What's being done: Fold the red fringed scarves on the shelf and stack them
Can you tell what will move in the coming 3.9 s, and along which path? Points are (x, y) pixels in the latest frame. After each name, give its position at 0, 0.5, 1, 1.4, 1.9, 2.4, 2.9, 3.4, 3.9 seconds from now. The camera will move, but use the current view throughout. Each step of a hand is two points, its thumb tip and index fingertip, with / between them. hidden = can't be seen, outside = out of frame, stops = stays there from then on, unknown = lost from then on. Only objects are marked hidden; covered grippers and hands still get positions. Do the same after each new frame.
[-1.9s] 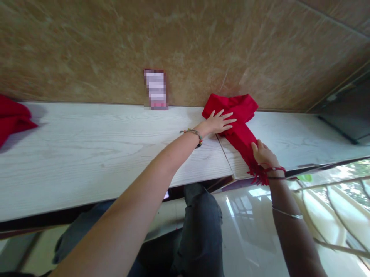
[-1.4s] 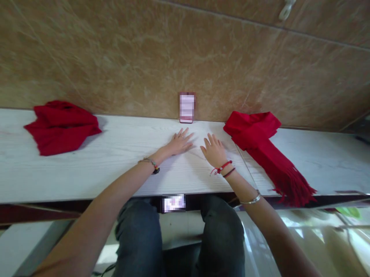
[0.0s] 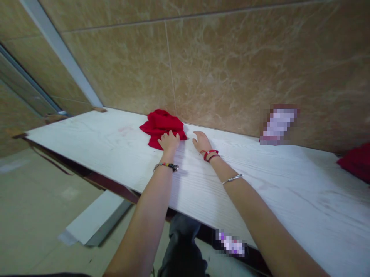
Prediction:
red fringed scarf: (164, 127) (168, 128) (212, 149) (265, 167) (273, 170) (278, 173) (280, 175) (292, 180) (295, 181)
left hand: (176, 134)/(171, 132) (167, 130)/(156, 126) (179, 124)/(167, 118) (233, 154)/(234, 137) (235, 154)/(237, 139) (244, 167)/(237, 144) (246, 170)/(260, 161) (242, 166)/(247, 164) (260, 176)/(263, 173)
right hand: (195, 138)/(193, 132) (187, 138)/(185, 135) (235, 156)/(232, 156) (308, 171)/(300, 171) (282, 167)/(274, 153) (286, 171)/(279, 159) (290, 172)/(282, 162) (288, 185)/(281, 179) (272, 182)/(265, 177)

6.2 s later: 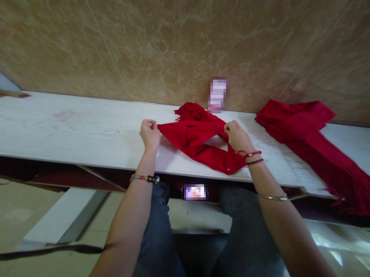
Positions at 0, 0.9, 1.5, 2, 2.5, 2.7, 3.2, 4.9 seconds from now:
red fringed scarf: (201, 138) (201, 139) (204, 145) (204, 146) (203, 148) (203, 148) (201, 145) (203, 148)
left hand: (150, 126)/(152, 122) (185, 123)/(185, 122) (166, 135)/(165, 136) (182, 127)/(185, 127) (167, 135)/(165, 134) (180, 127)/(177, 122) (152, 120)/(154, 123) (153, 129)/(154, 124)
right hand: (228, 131)/(224, 132) (224, 128)/(220, 126) (231, 136)/(226, 136) (211, 133)/(209, 134) (211, 142)/(213, 147) (210, 134)/(210, 132) (227, 126)/(224, 127) (230, 133)/(227, 135)

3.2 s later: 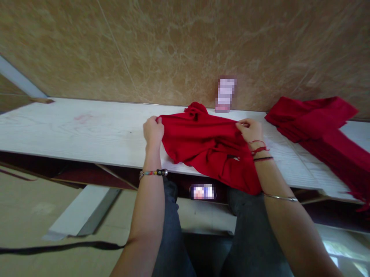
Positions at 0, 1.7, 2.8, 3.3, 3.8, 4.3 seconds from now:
red fringed scarf: (209, 145) (211, 148) (212, 145) (217, 149) (216, 151) (219, 146)
left hand: (162, 120)/(163, 123) (163, 129)/(163, 125) (179, 129)/(185, 114) (180, 131)/(186, 122) (183, 128)/(187, 119) (190, 133)/(192, 130)
right hand: (236, 125)/(233, 126) (239, 133)/(235, 134) (242, 95)/(235, 92) (245, 107)/(244, 101) (196, 130)/(196, 124) (236, 107)/(233, 108)

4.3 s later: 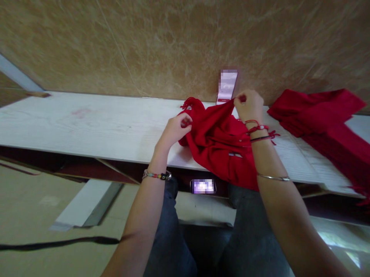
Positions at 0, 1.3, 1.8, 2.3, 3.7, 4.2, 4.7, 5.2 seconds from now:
red fringed scarf: (220, 141) (216, 132) (218, 117) (221, 126) (223, 131) (217, 137) (217, 137) (217, 133)
left hand: (190, 127)/(192, 124) (182, 122)/(186, 119) (168, 112)/(170, 108) (166, 129)/(167, 129) (172, 137)/(170, 138) (194, 134)/(196, 134) (192, 132)/(193, 135) (175, 129)/(176, 129)
right hand: (237, 100)/(234, 102) (209, 116)/(204, 117) (254, 94)/(247, 94) unknown

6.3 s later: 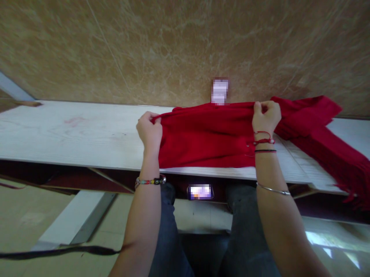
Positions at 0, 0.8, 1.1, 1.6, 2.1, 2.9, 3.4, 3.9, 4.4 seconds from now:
red fringed scarf: (208, 137) (209, 144) (209, 144) (210, 144) (210, 137) (208, 143) (210, 128) (209, 143) (210, 147)
left hand: (163, 122)/(164, 122) (193, 133)/(195, 135) (198, 134)/(200, 128) (204, 135)/(204, 135) (158, 122)/(160, 122) (184, 128)/(185, 129) (156, 109)/(157, 109) (179, 126)/(176, 127) (188, 136)/(192, 137)
right hand: (252, 106)/(248, 112) (220, 124)/(216, 123) (217, 127)/(211, 126) (214, 128)/(213, 129) (250, 108)/(244, 113) (215, 120)/(214, 122) (266, 102)/(261, 104) (224, 118)/(224, 115) (224, 128)/(222, 130)

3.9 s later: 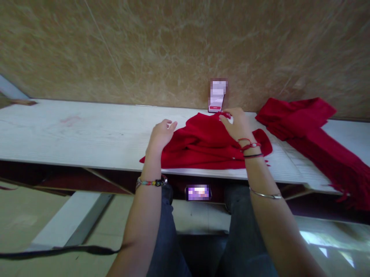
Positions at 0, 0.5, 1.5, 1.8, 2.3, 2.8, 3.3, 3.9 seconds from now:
left hand: (177, 126)/(174, 127) (186, 136)/(190, 137) (175, 145)/(172, 150) (186, 139)/(188, 140) (191, 141)/(195, 141) (161, 141)/(160, 141) (184, 135)/(181, 144) (190, 142)/(194, 139)
right hand: (222, 118)/(222, 116) (222, 129)/(220, 131) (235, 133)/(238, 136) (212, 128)/(210, 123) (219, 118)/(217, 122) (257, 119)/(254, 123) (205, 125)/(200, 116) (203, 124)/(201, 126)

